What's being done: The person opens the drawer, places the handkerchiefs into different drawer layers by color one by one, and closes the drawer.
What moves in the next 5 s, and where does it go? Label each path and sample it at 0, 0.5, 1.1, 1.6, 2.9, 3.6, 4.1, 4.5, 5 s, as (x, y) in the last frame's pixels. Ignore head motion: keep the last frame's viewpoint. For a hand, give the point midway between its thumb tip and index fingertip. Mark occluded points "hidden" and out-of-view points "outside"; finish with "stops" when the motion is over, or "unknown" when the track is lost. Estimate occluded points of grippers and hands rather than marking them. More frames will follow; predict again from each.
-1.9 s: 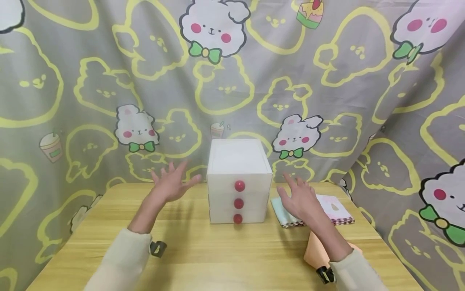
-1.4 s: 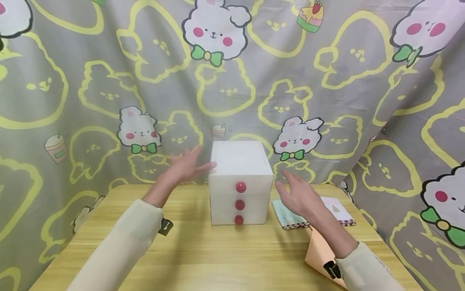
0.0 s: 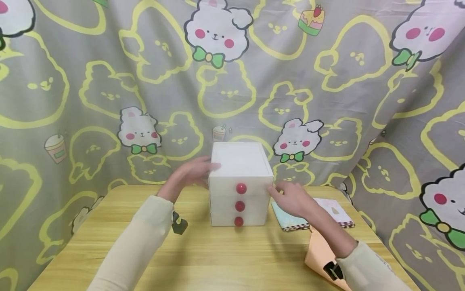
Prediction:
white drawer with red knob: (241, 187) (241, 187) (241, 187) (241, 187) (241, 187) (241, 196) (242, 205) (243, 210) (243, 211)
right hand: (271, 190) (255, 195) (243, 190) (240, 189) (239, 189) (239, 203) (240, 214) (240, 221) (242, 223)

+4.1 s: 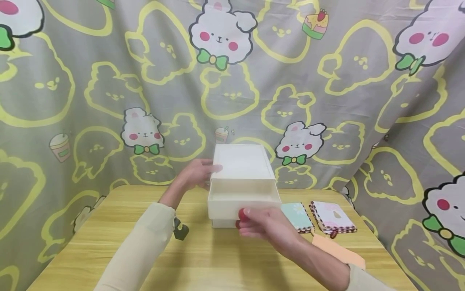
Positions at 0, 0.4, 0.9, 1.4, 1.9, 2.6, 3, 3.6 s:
right hand: (242, 216) (242, 223) (244, 225) (260, 228) (284, 200) (311, 192) (326, 210) (336, 232)

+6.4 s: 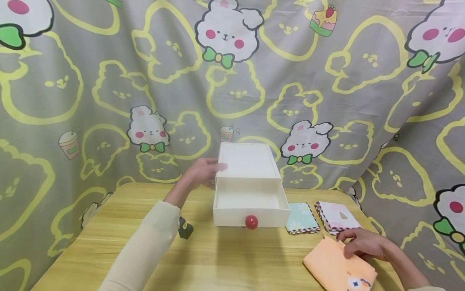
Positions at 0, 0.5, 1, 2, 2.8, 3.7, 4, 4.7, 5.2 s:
orange folded handkerchief: (339, 266) (335, 260) (331, 254) (322, 209) (315, 165) (275, 172) (267, 176) (261, 184) (266, 180)

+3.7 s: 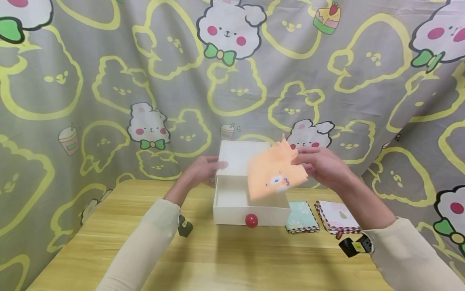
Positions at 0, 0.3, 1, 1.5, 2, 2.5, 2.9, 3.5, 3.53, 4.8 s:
orange folded handkerchief: (276, 171) (269, 175) (262, 183) (267, 179) (276, 173) (274, 188) (270, 193) (261, 192) (261, 192) (267, 200)
right hand: (292, 160) (284, 166) (278, 175) (285, 168) (291, 164) (287, 177) (282, 183) (274, 188) (274, 188) (282, 200)

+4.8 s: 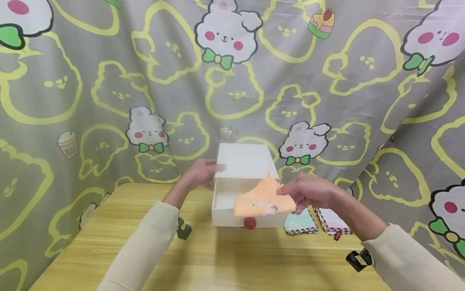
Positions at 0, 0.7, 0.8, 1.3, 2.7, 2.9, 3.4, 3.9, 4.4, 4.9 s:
orange folded handkerchief: (264, 200) (266, 203) (265, 202) (256, 196) (247, 194) (247, 194) (249, 191) stops
right hand: (279, 200) (288, 204) (280, 202) (272, 192) (263, 192) (263, 191) (270, 182) (262, 192) (261, 222) (250, 226)

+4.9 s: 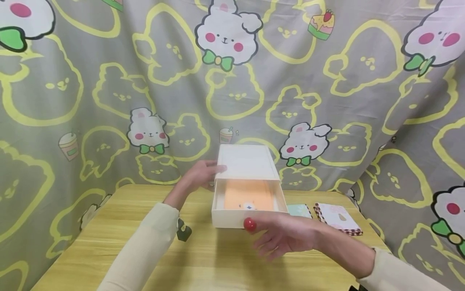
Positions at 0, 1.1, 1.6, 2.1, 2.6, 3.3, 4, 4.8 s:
white drawer with red knob: (249, 214) (249, 203) (248, 194) (248, 190) stops
right hand: (250, 227) (246, 211) (246, 199) (246, 193) (245, 192) (255, 209) (246, 205) (244, 209)

